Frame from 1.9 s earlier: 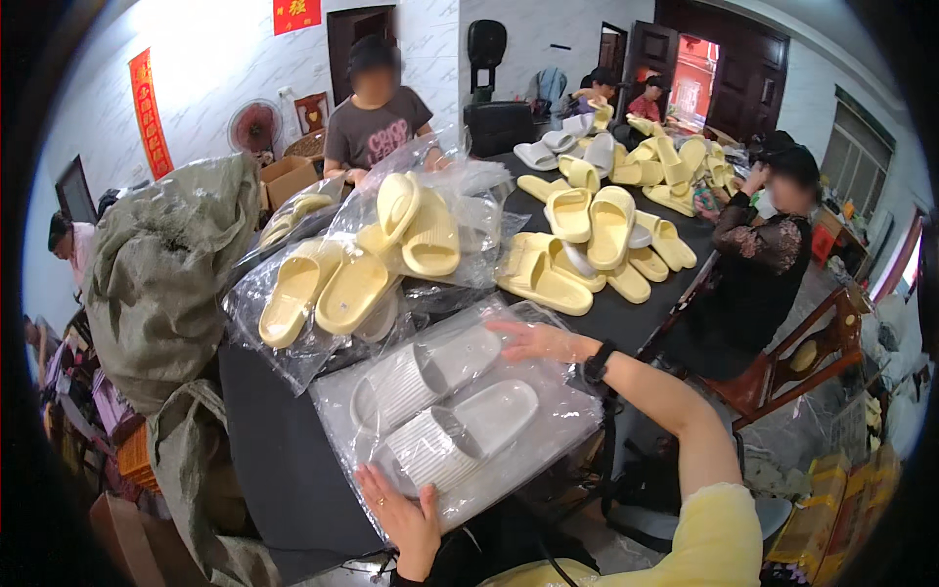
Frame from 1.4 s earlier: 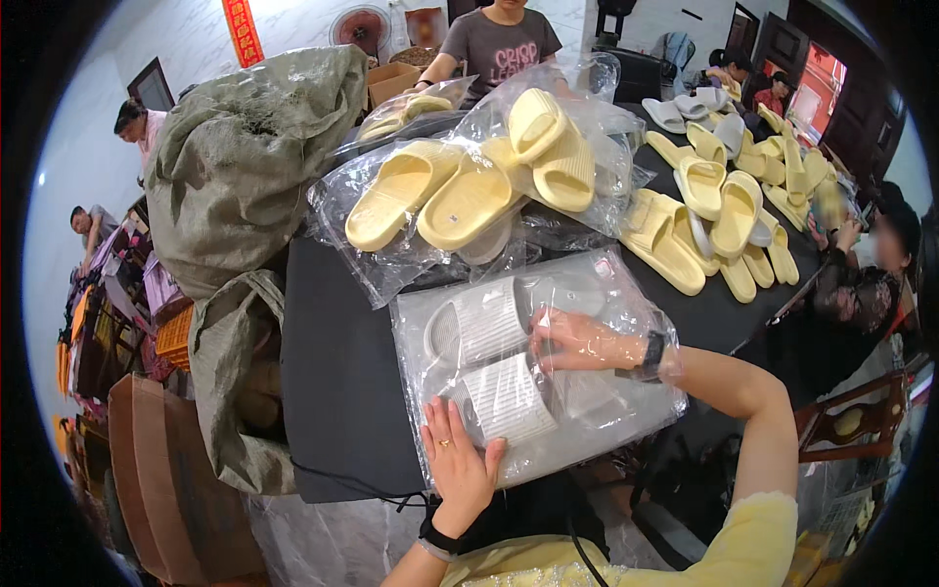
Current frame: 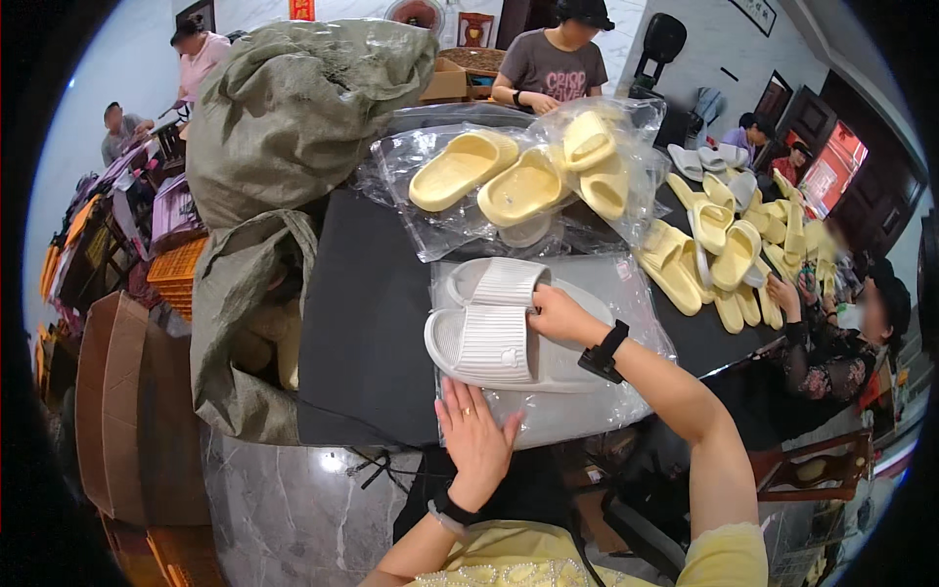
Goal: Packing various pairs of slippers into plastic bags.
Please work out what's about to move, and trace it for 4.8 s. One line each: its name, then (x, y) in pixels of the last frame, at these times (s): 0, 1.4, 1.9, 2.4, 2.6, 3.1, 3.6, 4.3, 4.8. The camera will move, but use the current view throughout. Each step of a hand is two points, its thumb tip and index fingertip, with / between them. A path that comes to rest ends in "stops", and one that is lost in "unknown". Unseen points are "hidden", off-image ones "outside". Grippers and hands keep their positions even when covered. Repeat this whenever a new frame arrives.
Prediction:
pair of light grey slippers: (511, 326) (523, 327) (560, 329) (658, 305) (665, 288) (697, 272) (701, 282) stops
stack of clear plastic bags: (550, 360) (550, 360) (550, 360) (550, 360) (550, 360) (550, 360) (556, 354) (556, 364) (526, 395)
left hand: (519, 414)/(472, 381) (447, 452)/(453, 443) (489, 423)/(469, 388) (500, 425)/(461, 378) (494, 427)/(458, 379) (487, 420)/(456, 375) (464, 394)/(428, 360) (459, 360)/(458, 368) (412, 380)/(420, 390)
right hand: (527, 314)/(522, 305) (511, 319)/(503, 306) (537, 348)/(537, 336) (642, 316)/(646, 312) (646, 291)/(650, 290) (663, 304)/(677, 291) (682, 379)/(656, 390) (664, 390)/(655, 383) (648, 424)/(626, 429)

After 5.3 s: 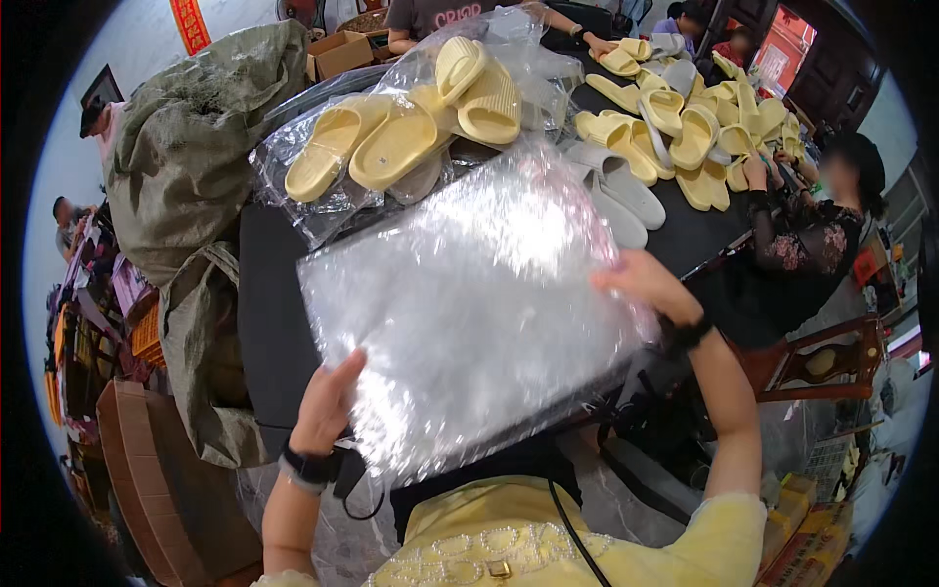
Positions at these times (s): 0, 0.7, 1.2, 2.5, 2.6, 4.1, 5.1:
stack of clear plastic bags: (472, 311) (478, 297) (428, 298) (439, 335) (439, 329) (441, 321) (441, 321)
pair of yellow slippers: (362, 145) (362, 145) (362, 145) (362, 145) (362, 145) (362, 145) (439, 324)
clear plastic bag: (355, 158) (355, 158) (355, 158) (355, 158) (355, 158) (351, 162) (446, 321)
left hand: (360, 355)/(366, 349) (377, 320)/(388, 322) (305, 354)/(305, 332) (345, 372)/(349, 367) (342, 364)/(345, 356) (408, 398)/(387, 368) (404, 394)/(385, 365)
right hand: (598, 280)/(599, 280) (577, 268)/(582, 268) (596, 291)/(587, 269) (545, 287)/(537, 280) (544, 279)/(536, 269) (374, 188)/(379, 211) (500, 194)/(491, 196)

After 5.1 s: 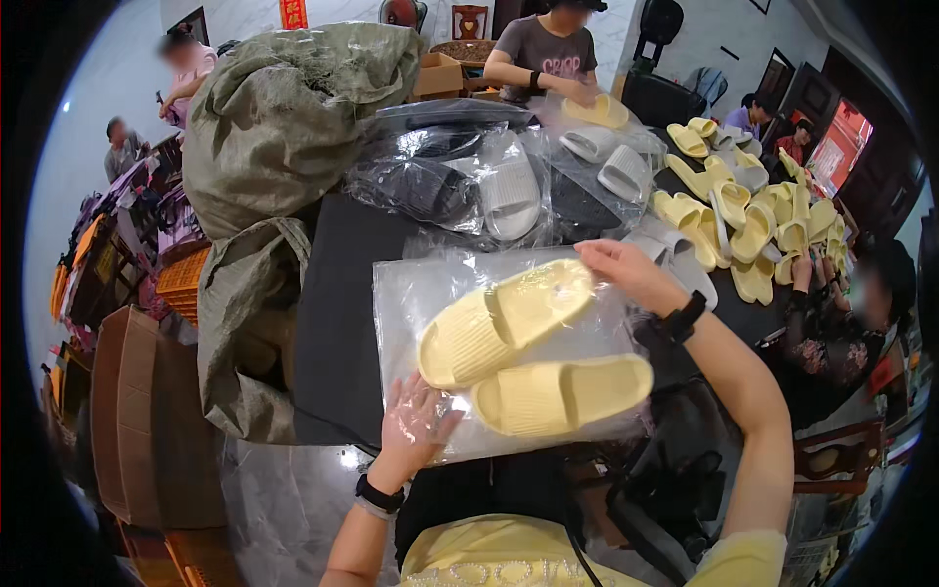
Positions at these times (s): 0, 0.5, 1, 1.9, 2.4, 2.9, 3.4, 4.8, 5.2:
pair of yellow slippers: (528, 355) (518, 364) (517, 344) (504, 350) (594, 312) (544, 318) (570, 324) (573, 315) (445, 389)
clear plastic bag: (521, 355) (514, 360) (514, 351) (483, 338) (482, 336) (504, 332) stops
left hand: (456, 415)/(446, 383) (377, 407)/(375, 395) (406, 426)/(396, 406) (465, 418)/(417, 381) (473, 422)/(418, 383) (463, 420)/(429, 381) (472, 415)/(432, 376) (407, 404)/(376, 369) (436, 453)/(417, 419)
right hand: (596, 253)/(584, 253) (616, 306)/(631, 321) (627, 267)/(627, 263) (545, 355)/(514, 319) (609, 314)/(604, 306) (576, 338)/(566, 307) (576, 313)/(583, 306) (558, 301)/(566, 298) (451, 396)/(443, 389)

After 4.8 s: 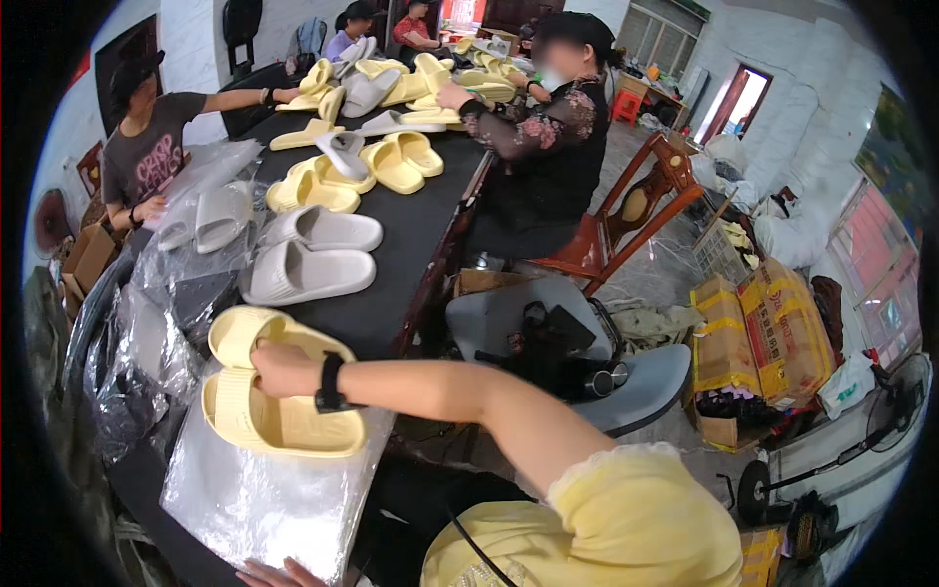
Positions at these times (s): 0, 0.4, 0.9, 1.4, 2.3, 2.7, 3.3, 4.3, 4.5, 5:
pair of yellow slippers: (276, 384) (267, 548) (273, 493) (309, 345) (349, 251) (322, 268) stops
pair of black slippers: (129, 393) (129, 393) (129, 393) (129, 393) (129, 393) (129, 393) (129, 393) (100, 414) (116, 401) (119, 448)
clear plastic bag: (129, 393) (129, 393) (129, 393) (129, 393) (129, 393) (129, 393) (129, 393) (102, 418) (118, 405) (137, 473)
left hand: (287, 561)/(246, 564) (340, 571)/(303, 563) (305, 556)/(259, 566) (308, 560)/(261, 569) (305, 545)/(258, 558) (303, 551)/(258, 561) (136, 418)/(156, 423) (109, 465)/(108, 456) (109, 486)/(108, 479) unknown
right hand: (261, 382)/(266, 370) (280, 543)/(273, 540) (283, 484)/(275, 480) (312, 332)/(308, 330) (360, 228)/(364, 221) (306, 423)/(299, 435) (312, 400)/(297, 429) (305, 417)/(287, 440) (300, 434)/(284, 456) (310, 407)/(291, 431)

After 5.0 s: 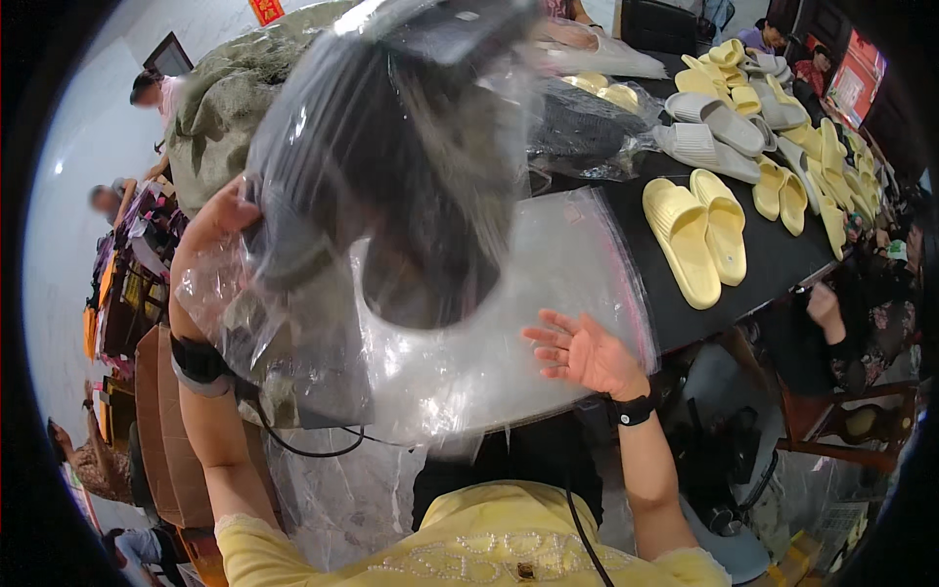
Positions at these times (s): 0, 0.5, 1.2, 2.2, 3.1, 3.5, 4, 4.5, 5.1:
pair of black slippers: (389, 183) (516, 337) (515, 317) (515, 317) (624, 275) (737, 231) (504, 306) (653, 246) (667, 226)
clear plastic bag: (374, 213) (502, 326) (505, 322) (506, 318) (495, 313) stops
left hand: (247, 214)/(278, 163) (402, 258)/(408, 250) (378, 252)/(367, 234) (430, 395)/(390, 359) (440, 391)/(398, 356) unknown
right hand: (586, 317)/(548, 315) (607, 305)/(551, 309) (652, 275)/(637, 264) (610, 249)/(613, 235) (655, 273)/(655, 262) (753, 264)/(745, 217) (512, 305)/(525, 292) (655, 228)/(669, 221) (596, 369)/(579, 348)

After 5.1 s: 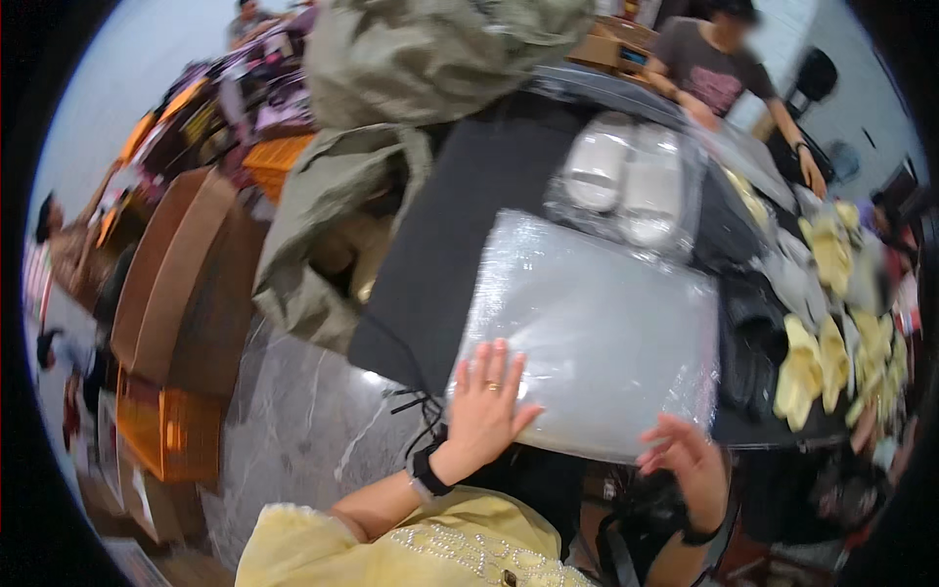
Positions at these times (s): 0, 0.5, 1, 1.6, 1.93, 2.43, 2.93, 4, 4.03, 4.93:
bagged pink and black slippers: hidden hidden hidden hidden (373, 192) (297, 213) (496, 11) (599, 118) stops
bagged pale yellow slippers: hidden (357, 238) (357, 238) (357, 238) (357, 238) (357, 238) (357, 238) (357, 238) (357, 238) (366, 214)
left hand: (536, 408)/(518, 358) (367, 302)/(377, 286) (346, 224)/(353, 223) (384, 194)/(395, 196) (363, 168)/(374, 171) (242, 165)/(259, 157) outside (347, 269)/(345, 265) (349, 270)/(347, 265) (373, 254)/(367, 244)
right hand: (679, 439)/(667, 415) (658, 393)/(632, 375) (655, 409)/(622, 390) (653, 416)/(620, 397) (654, 406)/(621, 389) (644, 396)/(613, 376) (642, 395)/(611, 373) (652, 406)/(627, 385) (656, 405)/(630, 385) (671, 412)/(642, 392)

